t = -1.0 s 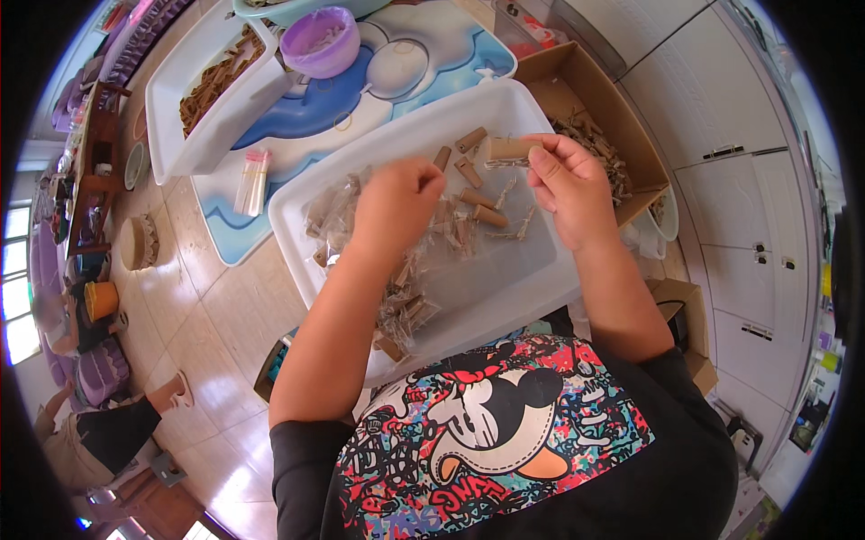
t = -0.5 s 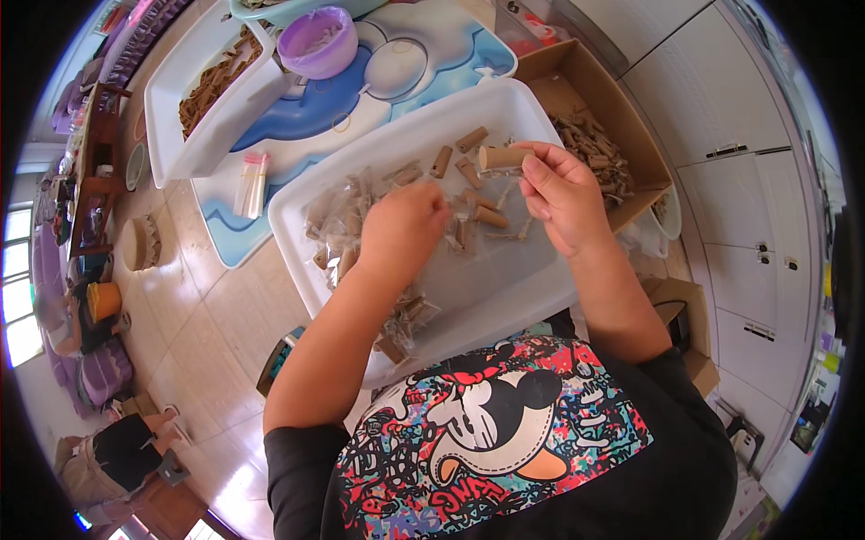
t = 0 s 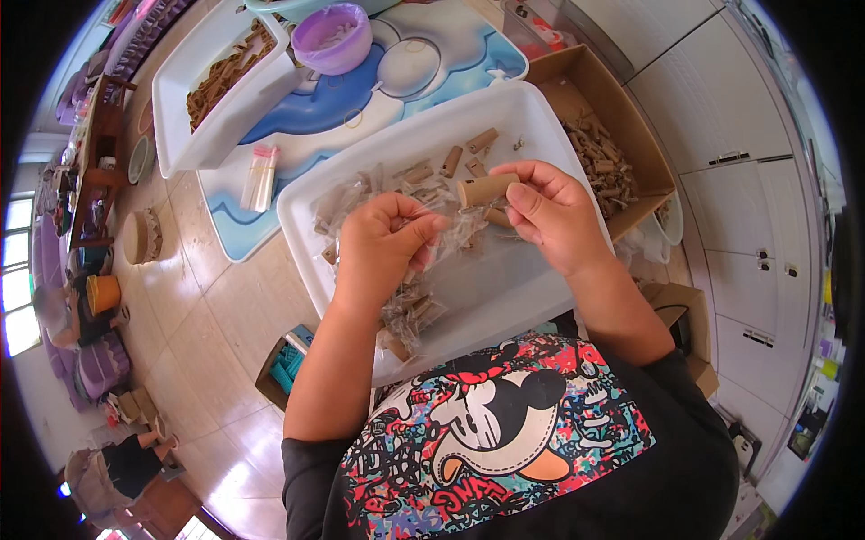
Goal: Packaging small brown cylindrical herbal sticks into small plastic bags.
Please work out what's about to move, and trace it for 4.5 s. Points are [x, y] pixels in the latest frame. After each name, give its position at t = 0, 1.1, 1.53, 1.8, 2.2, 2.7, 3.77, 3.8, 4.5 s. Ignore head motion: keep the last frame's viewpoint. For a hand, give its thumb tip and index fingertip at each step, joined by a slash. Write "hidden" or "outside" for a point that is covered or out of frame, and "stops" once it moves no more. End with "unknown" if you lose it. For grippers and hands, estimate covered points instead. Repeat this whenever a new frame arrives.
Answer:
brown cylindrical herbal stick with string: [488, 189] [471, 237] [449, 229] [452, 235] [451, 239] [445, 256] [441, 244] [441, 244] [432, 253]
small clear plastic bag: [453, 229] [452, 250] [452, 246] [459, 251] [460, 260] [455, 281] [455, 248] [454, 248] [447, 255]
left hand: [439, 218]/[427, 222] [463, 250]/[463, 237] [451, 241]/[461, 234] [454, 246]/[464, 237] [458, 255]/[469, 239] [451, 273]/[473, 242] [452, 262]/[448, 217] [453, 265]/[450, 217] [446, 267]/[445, 207]
right hand: [513, 188]/[497, 175] [489, 238]/[470, 214] [477, 230]/[472, 218] [486, 214]/[484, 212] [480, 230]/[482, 219] [467, 229]/[463, 215] [467, 238]/[448, 219] [467, 239]/[447, 221] [472, 242]/[468, 238]

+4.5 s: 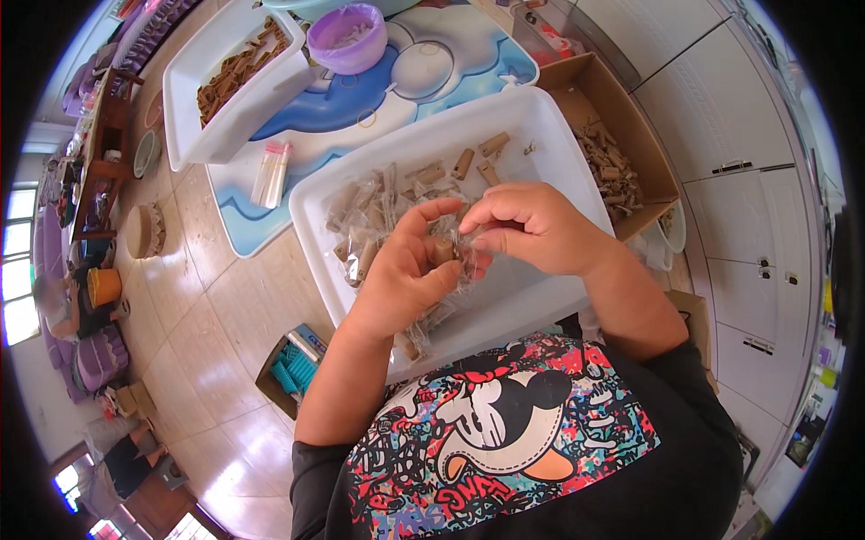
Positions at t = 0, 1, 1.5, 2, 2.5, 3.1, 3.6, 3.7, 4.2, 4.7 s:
brown cylindrical herbal stick with string: [445, 251] [446, 260] [449, 279] [434, 250] [432, 238] [438, 250] [430, 252] [432, 244] [442, 247] [434, 249]
small clear plastic bag: [459, 254] [454, 268] [455, 279] [442, 242] [442, 230] [445, 247] [440, 242] stops
left hand: [458, 265]/[457, 207] [465, 265]/[444, 205] [452, 250]/[450, 217] [404, 227]/[423, 214] [414, 213]/[428, 207] [432, 218]/[442, 206] [409, 218]/[419, 207] [406, 216]/[413, 204] [406, 222]/[415, 213] [408, 238]/[414, 226]
right hand: [484, 241]/[481, 237] [475, 258]/[465, 241] [467, 265]/[459, 251] [455, 230]/[459, 220] [448, 211]/[452, 212] [442, 213]/[441, 199] [512, 142]/[499, 151] [484, 166]/[479, 179] [459, 202]/[460, 207] [452, 197]/[450, 202]

